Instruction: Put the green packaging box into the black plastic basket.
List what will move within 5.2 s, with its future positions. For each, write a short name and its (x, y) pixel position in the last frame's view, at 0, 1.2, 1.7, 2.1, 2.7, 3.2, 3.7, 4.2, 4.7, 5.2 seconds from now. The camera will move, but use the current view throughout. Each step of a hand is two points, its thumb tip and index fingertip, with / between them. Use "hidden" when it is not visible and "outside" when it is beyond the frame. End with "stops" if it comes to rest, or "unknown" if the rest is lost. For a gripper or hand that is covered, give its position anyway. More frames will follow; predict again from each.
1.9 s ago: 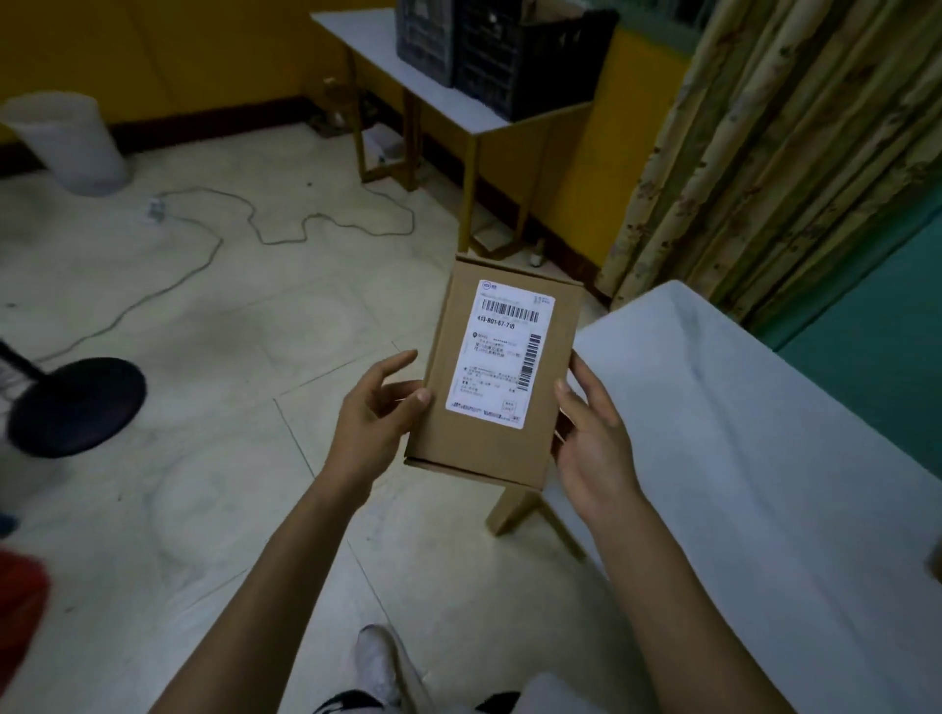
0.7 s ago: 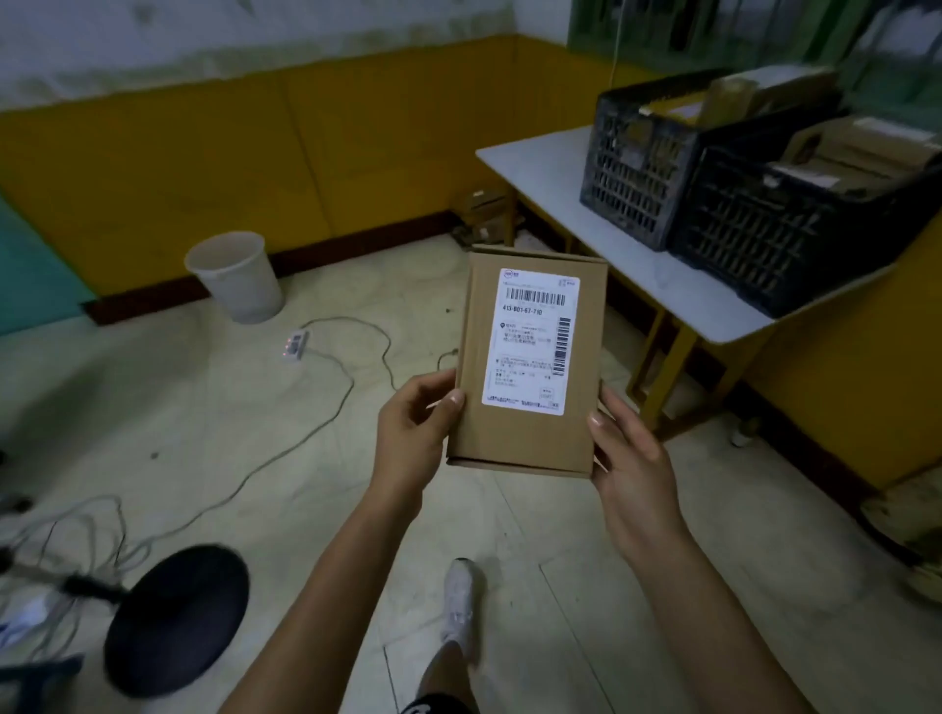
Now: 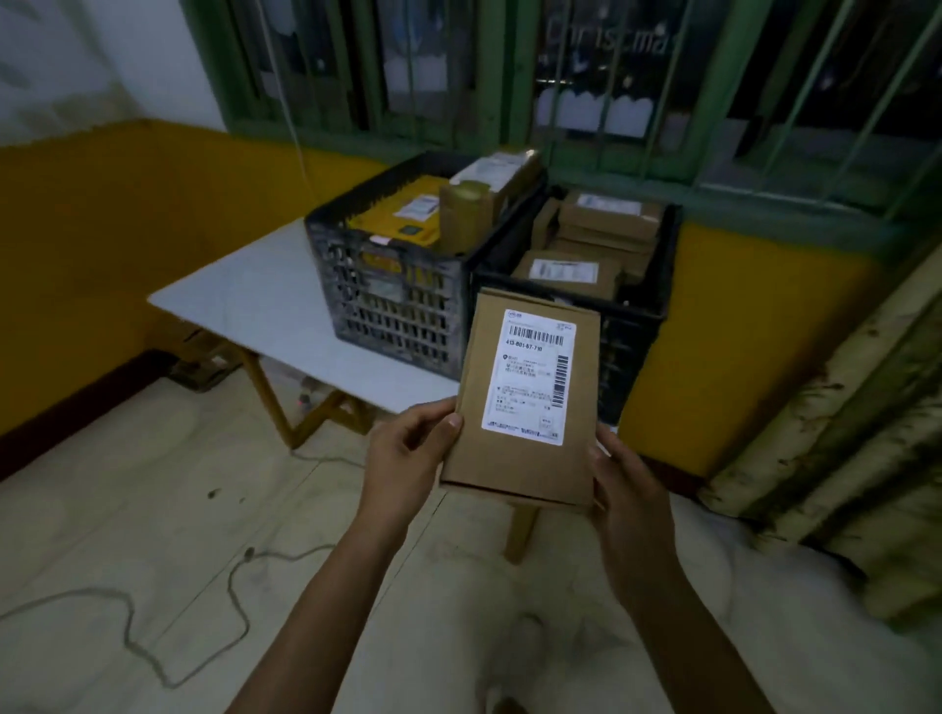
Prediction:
flat brown cardboard box with white label: (525, 400) (572, 259) (562, 251) (564, 233) hidden hidden hidden hidden hidden hidden
left hand: (453, 414)/(464, 394) (541, 256)/(555, 255) (543, 250)/(549, 252) (597, 248)/(611, 255) outside unknown
right hand: (590, 448)/(587, 417) (621, 270)/(617, 263) (612, 266)/(613, 258) (651, 239)/(650, 235) outside unknown

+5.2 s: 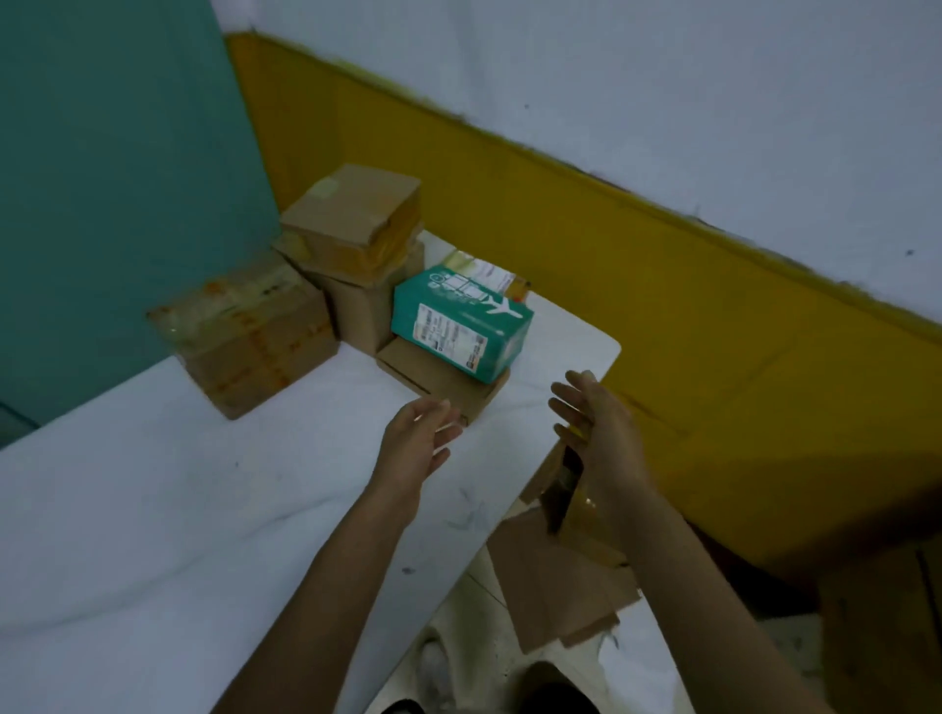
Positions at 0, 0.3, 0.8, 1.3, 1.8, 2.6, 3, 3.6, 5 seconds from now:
green packaging box with airplane print: (461, 324) (461, 324) (466, 319) (466, 316) (392, 326) (344, 292) (342, 261) (334, 244) (292, 328)
left hand: (444, 401)/(448, 398) (449, 340)/(451, 339) (485, 315)/(463, 326) (462, 330)/(445, 336) (402, 378)/(380, 369) (358, 330)/(364, 330) (314, 285)/(316, 268) (327, 260)/(317, 230) (262, 344)/(190, 366)
right hand: (580, 374)/(562, 372) (560, 299)/(551, 303) (518, 323)/(516, 314) (488, 271)/(495, 255) (408, 195)/(411, 203) (385, 241)/(348, 182) (401, 213)/(351, 245) (397, 252)/(360, 247) (351, 199)/(337, 215)

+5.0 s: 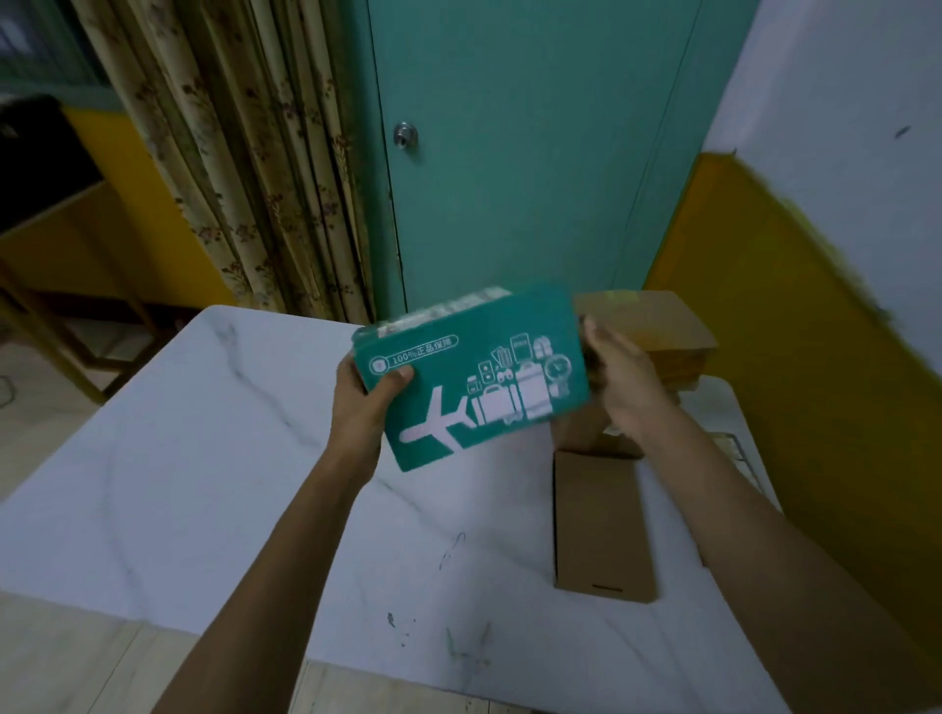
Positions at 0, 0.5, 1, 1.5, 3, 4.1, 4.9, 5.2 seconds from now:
green packaging box with airplane print: (471, 375) (467, 314) (470, 333) (399, 342) outside outside outside outside
left hand: (413, 367)/(383, 349) (486, 428)/(419, 369) (450, 393)/(426, 343) (381, 406)/(348, 354) outside outside outside outside
right hand: (582, 318)/(569, 323) (488, 323)/(491, 287) (511, 339)/(504, 306) (438, 341)/(421, 313) outside outside outside outside

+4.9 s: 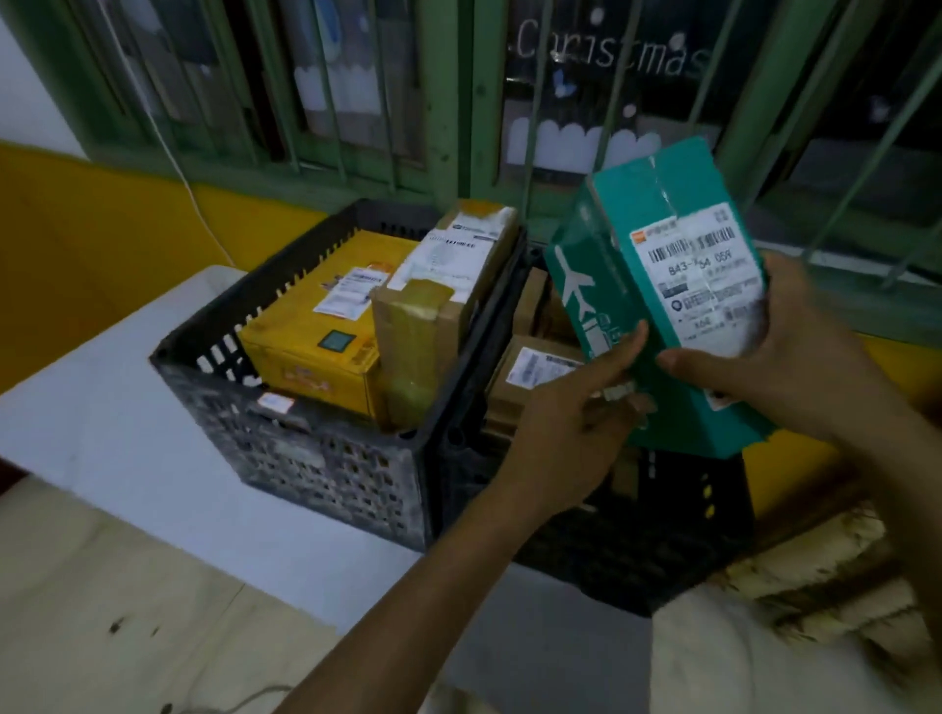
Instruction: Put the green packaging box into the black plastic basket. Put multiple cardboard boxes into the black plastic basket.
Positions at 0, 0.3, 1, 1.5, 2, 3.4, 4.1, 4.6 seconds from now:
green packaging box with airplane print: (665, 299) (597, 259) (621, 398) (591, 423) (574, 424) (651, 480) hidden hidden
left hand: (623, 400)/(627, 326) (563, 330)/(562, 277) (550, 380)/(513, 296) (511, 444)/(499, 373) (548, 452)/(542, 378) outside unknown
right hand: (673, 363)/(716, 247) (590, 313)/(641, 230) (656, 382)/(601, 316) (598, 438)/(567, 367) (574, 458)/(562, 373) unknown

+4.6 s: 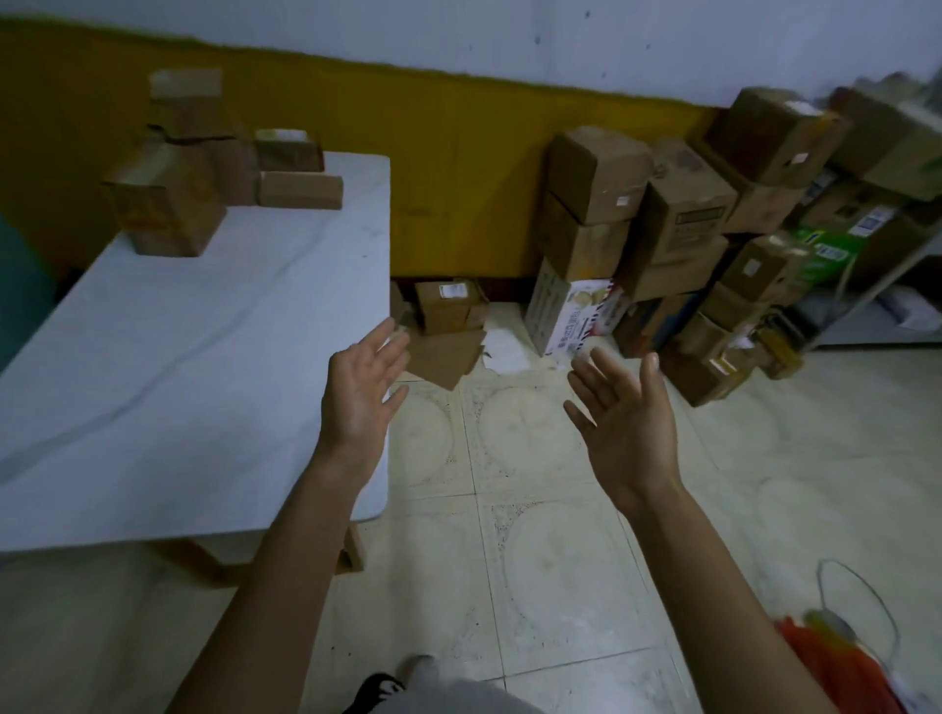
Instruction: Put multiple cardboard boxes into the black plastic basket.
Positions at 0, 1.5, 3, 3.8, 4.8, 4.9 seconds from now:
flat brown cardboard box with white label: (300, 190) (300, 190) (284, 127) (294, 128) (277, 102) (271, 104)
left hand: (358, 342)/(395, 318) (324, 154)/(329, 150) (295, 141)/(287, 133) (291, 135)/(288, 136) (274, 83)/(243, 70) (262, 72)/(227, 62)
right hand: (641, 354)/(587, 346) (407, 128)/(388, 131) (315, 126)/(290, 104) (308, 115)/(294, 100) (293, 96)/(268, 79) (295, 101)/(272, 90)

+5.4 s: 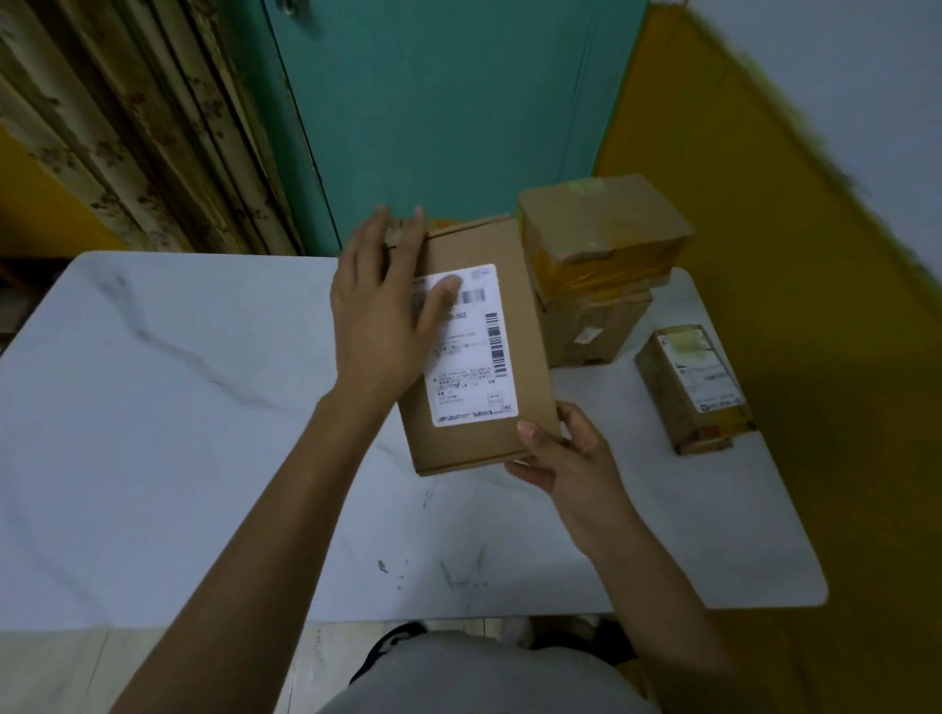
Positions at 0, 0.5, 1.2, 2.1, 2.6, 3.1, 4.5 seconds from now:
flat brown cardboard box with white label: (471, 346) (518, 314) (481, 339) outside outside outside outside
left hand: (451, 275)/(414, 213) (465, 337)/(444, 290) (419, 382)/(397, 341) outside outside outside outside
right hand: (518, 428)/(521, 409) (571, 383)/(586, 335) (543, 391)/(546, 345) outside outside outside outside

